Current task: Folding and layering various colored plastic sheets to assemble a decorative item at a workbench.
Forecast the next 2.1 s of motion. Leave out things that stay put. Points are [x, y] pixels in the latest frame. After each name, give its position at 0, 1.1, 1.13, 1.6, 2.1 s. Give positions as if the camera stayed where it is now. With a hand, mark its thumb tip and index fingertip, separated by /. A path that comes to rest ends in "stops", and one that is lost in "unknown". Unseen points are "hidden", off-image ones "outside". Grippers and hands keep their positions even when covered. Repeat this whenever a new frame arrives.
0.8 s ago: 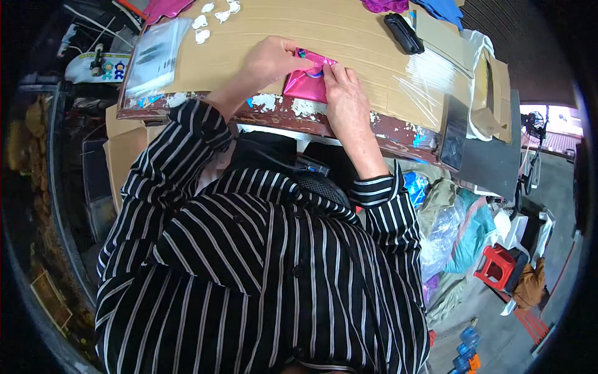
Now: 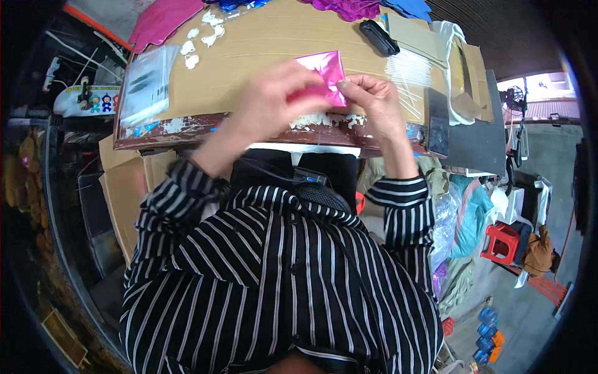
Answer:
left hand: [323, 93]/[318, 78] [315, 33]/[317, 39] [314, 33]/[317, 38] [311, 33]/[317, 33] [312, 38]/[317, 37]
right hand: [341, 83]/[337, 83] [341, 63]/[342, 59] [342, 63]/[342, 59] [347, 62]/[346, 58] [350, 64]/[348, 60]

